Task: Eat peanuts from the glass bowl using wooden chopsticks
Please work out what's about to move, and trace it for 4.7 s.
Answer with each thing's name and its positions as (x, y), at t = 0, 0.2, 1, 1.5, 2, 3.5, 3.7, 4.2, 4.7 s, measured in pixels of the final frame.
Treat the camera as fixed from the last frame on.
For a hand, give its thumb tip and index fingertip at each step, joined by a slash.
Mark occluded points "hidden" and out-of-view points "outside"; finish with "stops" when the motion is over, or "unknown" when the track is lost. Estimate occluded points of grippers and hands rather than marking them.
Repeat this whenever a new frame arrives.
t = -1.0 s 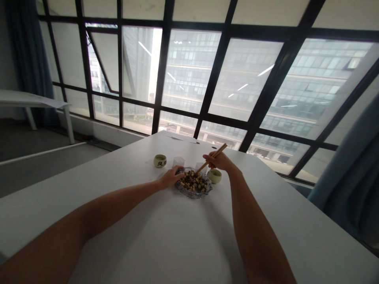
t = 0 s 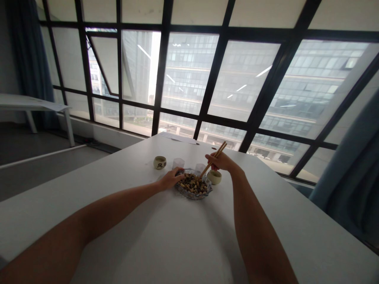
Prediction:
pair of wooden chopsticks: (212, 162) (211, 165) (214, 161) (211, 161) (214, 159) (227, 195) (226, 197) (226, 196) (218, 186)
left hand: (184, 176)/(184, 171) (183, 176)/(185, 171) (183, 176)/(184, 171) (183, 176)/(184, 171) (182, 176)/(184, 170) (180, 164)/(181, 157) (180, 165)/(181, 154) (184, 164)/(186, 155) (182, 167)/(185, 160)
right hand: (204, 156)/(209, 164) (201, 162)/(209, 169) (204, 157)/(211, 165) (203, 155)/(210, 164) (207, 151)/(212, 161) (215, 186)/(216, 196) (216, 187)/(215, 199) (221, 185)/(217, 194) (211, 175)/(210, 186)

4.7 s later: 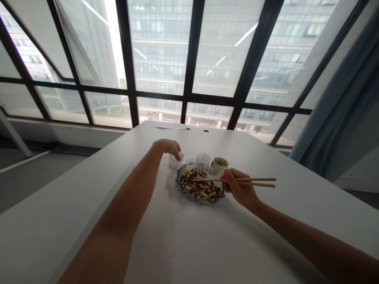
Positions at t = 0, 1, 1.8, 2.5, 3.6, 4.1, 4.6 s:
pair of wooden chopsticks: (235, 181) (243, 183) (252, 177) (237, 176) (234, 186) (235, 185) (239, 183)
small translucent plastic cup: (203, 160) (203, 160) (207, 157) (208, 153) (196, 156) stops
left hand: (180, 162)/(181, 151) (173, 162)/(182, 150) (208, 165)/(207, 149) (203, 161)/(215, 146) (196, 162)/(197, 150) stops
right hand: (225, 170)/(222, 182) (237, 173)/(231, 179) (251, 166)/(240, 172) (228, 171)/(226, 172) (220, 178)/(221, 187) (221, 176)/(224, 190) (225, 172)/(224, 186)

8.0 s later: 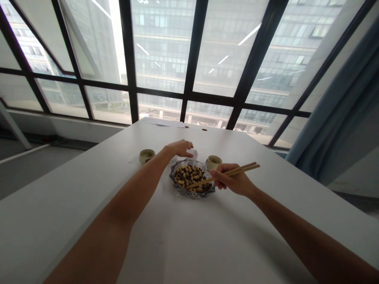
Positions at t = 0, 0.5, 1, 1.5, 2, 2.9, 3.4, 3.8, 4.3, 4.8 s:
pair of wooden chopsticks: (224, 176) (232, 168) (235, 166) (221, 174) (227, 172) (232, 164) (238, 170) (233, 174) (228, 170) (243, 162)
left hand: (192, 157)/(193, 148) (192, 157)/(192, 149) (192, 157)/(192, 149) (192, 157)/(192, 149) (192, 157)/(191, 149) (190, 154)/(199, 142) (192, 156)/(199, 145) (192, 157)/(200, 146) (194, 158)/(198, 146) (196, 157)/(194, 149)
right hand: (209, 171)/(216, 181) (223, 156)/(223, 173) (225, 155)/(221, 168) (210, 168)/(211, 179) (217, 162)/(214, 173) (234, 149)/(226, 162) (233, 160)/(227, 165) (225, 167)/(220, 169) (220, 161)/(218, 168) (237, 147)/(231, 168)

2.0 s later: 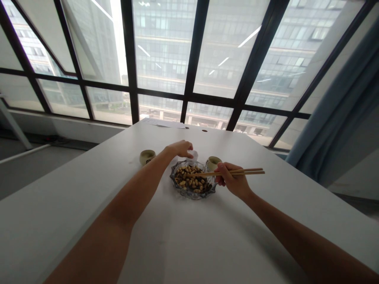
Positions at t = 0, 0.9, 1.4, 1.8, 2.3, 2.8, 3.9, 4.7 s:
pair of wooden chopsticks: (227, 173) (232, 165) (238, 171) (234, 175) (229, 171) (244, 163) (235, 177) (233, 184)
small translucent plastic cup: (193, 156) (195, 148) (196, 150) (196, 151) (197, 153) (194, 156) stops
left hand: (192, 158)/(192, 150) (191, 155)/(199, 143) (192, 157)/(199, 146) (192, 158)/(200, 147) (194, 159)/(199, 147) (196, 158)/(194, 150) (160, 162)/(150, 150) (160, 162)/(151, 150)
right hand: (217, 163)/(214, 174) (234, 150)/(227, 163) (233, 161)/(227, 166) (226, 169)/(221, 170) (221, 162)/(218, 169) (238, 148)/(231, 169) (228, 164)/(222, 179) (232, 175)/(221, 182)

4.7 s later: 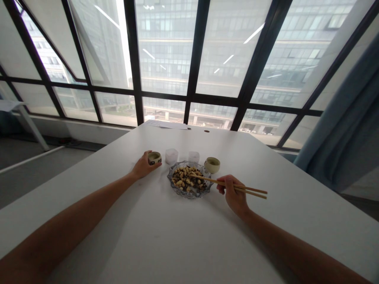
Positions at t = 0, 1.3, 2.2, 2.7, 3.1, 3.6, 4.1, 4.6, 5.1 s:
pair of wooden chopsticks: (227, 185) (225, 180) (222, 195) (230, 182) (230, 181) (230, 181) (235, 183) (235, 181) (235, 179)
left hand: (161, 163)/(152, 151) (161, 166)/(154, 151) (160, 167)/(161, 153) (160, 160)/(150, 151) (160, 161)/(150, 152) (160, 161)/(149, 153) (182, 155)/(180, 144) (194, 159)/(194, 146) (198, 160)/(195, 147)
right hand: (226, 175)/(217, 182) (229, 170)/(219, 178) (215, 188)/(209, 190) (231, 171)/(220, 178) (233, 170)/(221, 178) (234, 170)/(223, 177) (232, 173)/(222, 178) (234, 171)/(222, 176) (234, 169)/(223, 174)

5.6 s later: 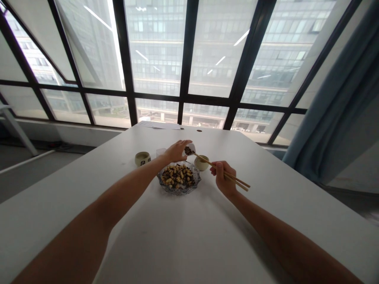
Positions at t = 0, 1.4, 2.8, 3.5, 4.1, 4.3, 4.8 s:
pair of wooden chopsticks: (221, 170) (209, 164) (209, 166) (212, 162) (215, 170) (215, 169) (219, 157)
small translucent plastic cup: (189, 149) (186, 157) stops
left hand: (185, 156)/(193, 142) (151, 157)/(144, 149) (154, 159)/(146, 150) (153, 159)/(146, 150) (152, 163)/(147, 150) (152, 162)/(147, 150) (151, 159)/(142, 150)
right hand: (218, 162)/(212, 165) (202, 154)/(202, 167) (196, 161)/(201, 171) (200, 155)/(203, 166) (199, 165)/(206, 173) (200, 163)/(205, 172) (211, 146)/(210, 159)

